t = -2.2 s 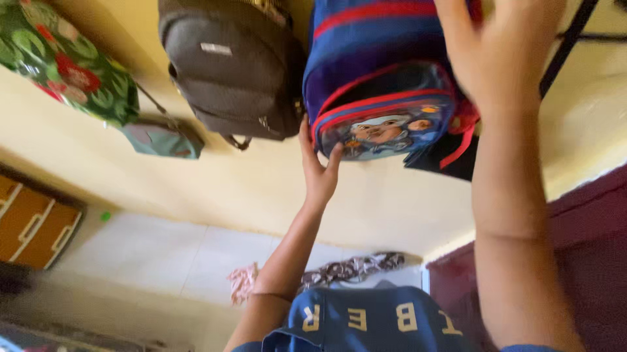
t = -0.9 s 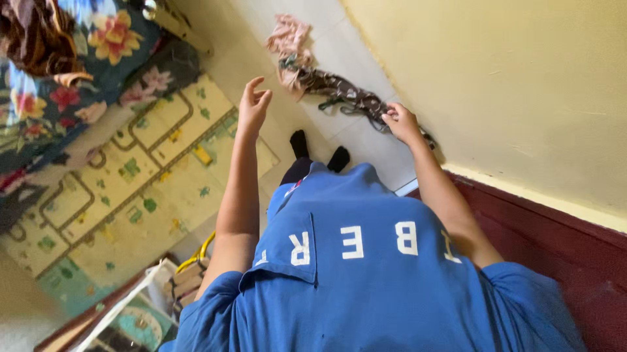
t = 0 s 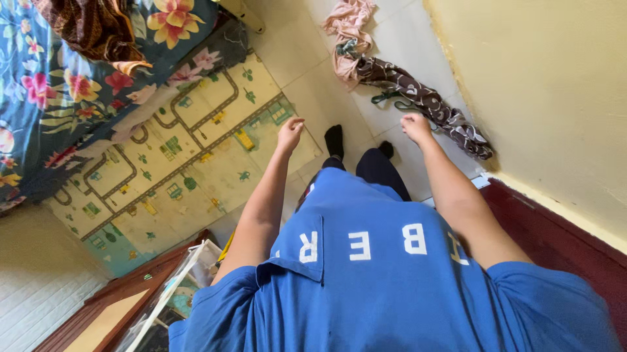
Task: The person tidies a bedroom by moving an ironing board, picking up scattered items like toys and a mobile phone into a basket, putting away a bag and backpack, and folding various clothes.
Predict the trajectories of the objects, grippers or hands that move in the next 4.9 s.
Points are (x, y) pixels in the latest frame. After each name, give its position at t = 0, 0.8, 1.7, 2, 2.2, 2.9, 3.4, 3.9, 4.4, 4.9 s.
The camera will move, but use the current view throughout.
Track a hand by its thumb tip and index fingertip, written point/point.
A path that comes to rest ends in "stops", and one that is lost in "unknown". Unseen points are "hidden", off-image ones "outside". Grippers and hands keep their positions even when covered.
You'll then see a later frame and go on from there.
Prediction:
pink garment: (348, 34) (342, 24) (341, 40) (357, 66) (354, 42) outside (317, 71) (294, 16) (219, 17) (153, 4)
left hand: (304, 122)/(304, 118) (308, 93)/(309, 90) (338, 54)/(319, 28) (324, 35)/(319, 31) (271, 37)/(268, 33) (276, 51)/(304, 43) (235, 89)/(286, 56) (173, 94)/(181, 90) (114, 102)/(117, 94) (43, 118)/(59, 128)
right hand: (397, 116)/(398, 114) (338, 72)/(341, 67) (349, 22)/(344, 9) (378, 27)/(353, 6) outside outside (365, 30)/(362, 31) outside outside outside

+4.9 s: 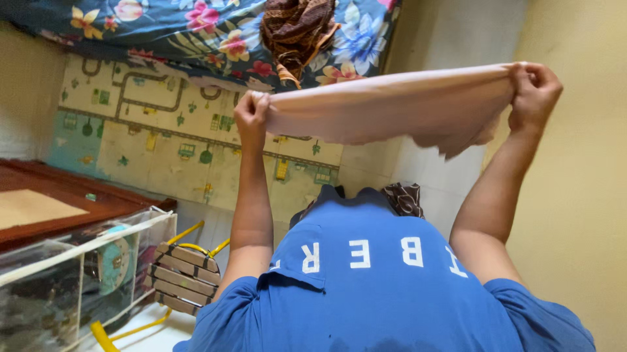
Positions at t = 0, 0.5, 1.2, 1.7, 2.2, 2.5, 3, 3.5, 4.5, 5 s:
pink garment: (392, 108) (335, 79) (276, 124) (201, 227) (214, 254) (180, 278) (202, 267) (183, 271) (181, 284) (181, 284)
left hand: (264, 95)/(261, 107) (322, 79)/(327, 76) (240, 175)/(228, 174) (179, 295)/(174, 301) (173, 325)/(171, 327) (151, 346)/(147, 348) (195, 314)/(198, 314) (159, 314)/(150, 318) (225, 136)/(224, 133) (243, 93)/(243, 90)
right hand: (516, 67)/(517, 71) (353, 57)/(352, 39) (245, 89)/(239, 85) (175, 219)/(169, 218) (149, 271)/(146, 270) (132, 285)/(129, 284) (186, 267)/(189, 267) (158, 257)/(155, 256) (271, 110)/(271, 105) (284, 61)/(288, 54)

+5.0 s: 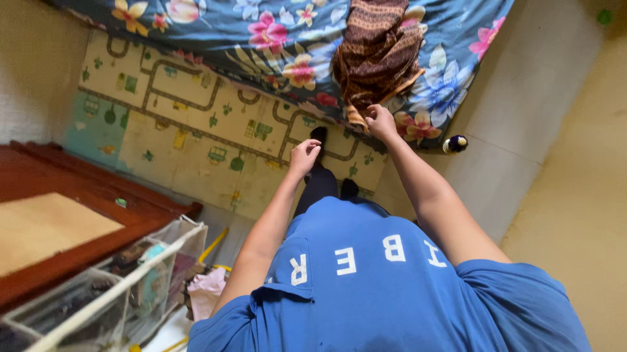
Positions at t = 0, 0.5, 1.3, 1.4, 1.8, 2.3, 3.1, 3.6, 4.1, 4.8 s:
brown striped batik cloth: (377, 57) (379, 40) (474, 142) (480, 150) (489, 230) (475, 260) (489, 247) (463, 292) (454, 334) (456, 254)
left hand: (318, 147)/(318, 143) (310, 75)/(311, 72) (466, 103)/(473, 102) (488, 116)/(495, 117) (567, 230)/(574, 211) (541, 264)/(549, 261) outside (547, 210)/(576, 198) (506, 166)/(510, 166) (514, 252)/(506, 279)
right hand: (365, 117)/(369, 108) (357, 79)/(361, 71) (542, 163)/(551, 172) (544, 186)/(558, 191) (492, 256)/(539, 273) (490, 297)/(528, 312) (453, 313)/(457, 315) outside outside (462, 274)/(494, 310)

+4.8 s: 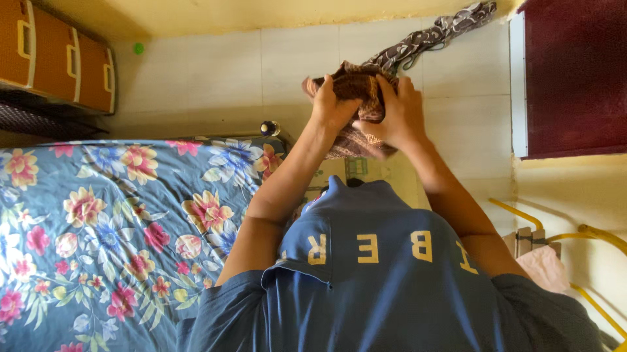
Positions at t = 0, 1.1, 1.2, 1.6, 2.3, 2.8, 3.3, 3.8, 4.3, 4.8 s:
brown striped batik cloth: (355, 108) (403, 91) (400, 82) (384, 75) (394, 122) (372, 103) (378, 94) (393, 120) (429, 90) (510, 186)
left hand: (328, 73)/(353, 67) (308, 61)/(301, 48) (300, 49)/(292, 38) (275, 66)/(258, 43) (308, 84)/(303, 74) (289, 71)/(294, 71) (306, 97)/(292, 60) (306, 56)/(296, 65) (424, 140)/(427, 109) (487, 156)/(497, 140)
right hand: (362, 120)/(380, 81) (537, 72)/(526, 67) (524, 69)/(515, 62) (482, 69)/(491, 51) (526, 62)/(523, 48) (445, 83)/(443, 80) (452, 92)/(490, 52) (484, 92)/(494, 90) (436, 112)/(449, 94) (539, 196)/(557, 176)

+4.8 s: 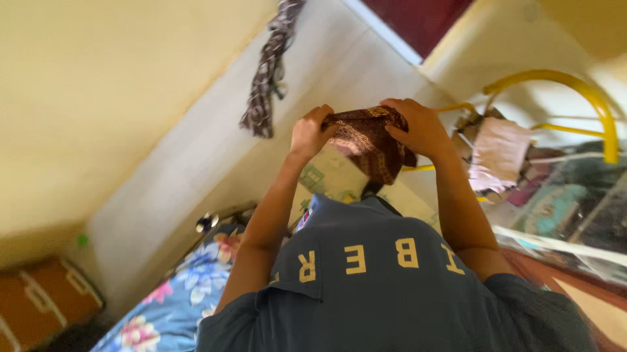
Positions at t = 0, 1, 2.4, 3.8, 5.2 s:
brown striped batik cloth: (370, 137) (554, 143) hidden hidden hidden
brown cloth with white swirls: (269, 68) (269, 68) (269, 68) (277, 50) (179, 7)
dark green belt: (280, 83) (280, 83) (280, 83) (280, 74) outside
left hand: (339, 128)/(333, 111) (484, 135)/(498, 130) (248, 89)/(246, 90) (267, 112)/(260, 113) outside
right hand: (391, 129)/(387, 105) (524, 181)/(528, 177) (294, 43)/(292, 41) (284, 86)/(282, 88) outside

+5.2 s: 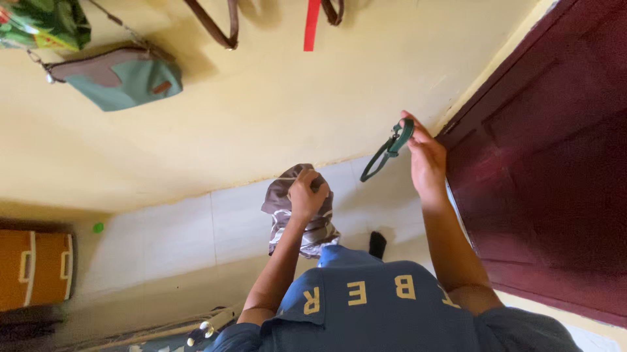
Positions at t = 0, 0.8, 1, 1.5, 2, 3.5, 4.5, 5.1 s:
brown cloth with white swirls: (299, 210) (383, 129) (381, 135) (295, 150) (181, 112) (317, 149) (334, 224) (323, 238)
dark green belt: (390, 149) (422, 111) (408, 109) (310, 113) (207, 59) (241, 121) stops
left hand: (325, 183)/(320, 180) (418, 89)/(412, 95) (409, 94)/(401, 101) (291, 98)/(291, 108) (157, 38)/(163, 53) (309, 196)/(281, 164) (322, 223)/(321, 204) (260, 222)/(253, 215)
right hand: (408, 141)/(403, 126) (460, 83)/(458, 75) (444, 75)/(441, 67) (319, 76)/(316, 71) (157, 18)/outside (349, 125)/(336, 126) (358, 250)/(354, 187) (397, 242)/(406, 231)

